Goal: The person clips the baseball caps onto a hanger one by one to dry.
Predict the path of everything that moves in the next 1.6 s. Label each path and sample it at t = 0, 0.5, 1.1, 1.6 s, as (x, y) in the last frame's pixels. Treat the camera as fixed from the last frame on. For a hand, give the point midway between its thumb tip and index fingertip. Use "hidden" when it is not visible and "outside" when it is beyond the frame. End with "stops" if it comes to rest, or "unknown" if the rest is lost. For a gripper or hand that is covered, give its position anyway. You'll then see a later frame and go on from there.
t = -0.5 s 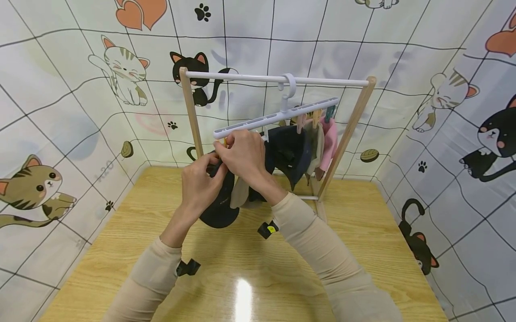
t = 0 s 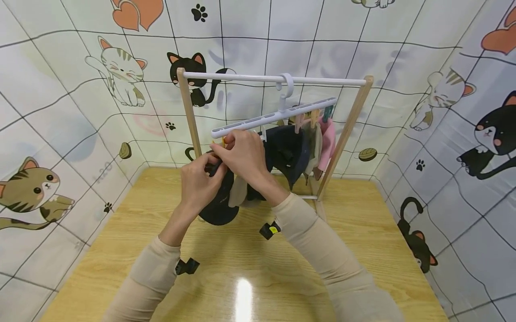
black baseball cap: (218, 198) (217, 191) (210, 181) (206, 172)
left hand: (225, 164) (224, 160) (216, 152) (212, 143)
right hand: (223, 147) (237, 161) (265, 188) (281, 197)

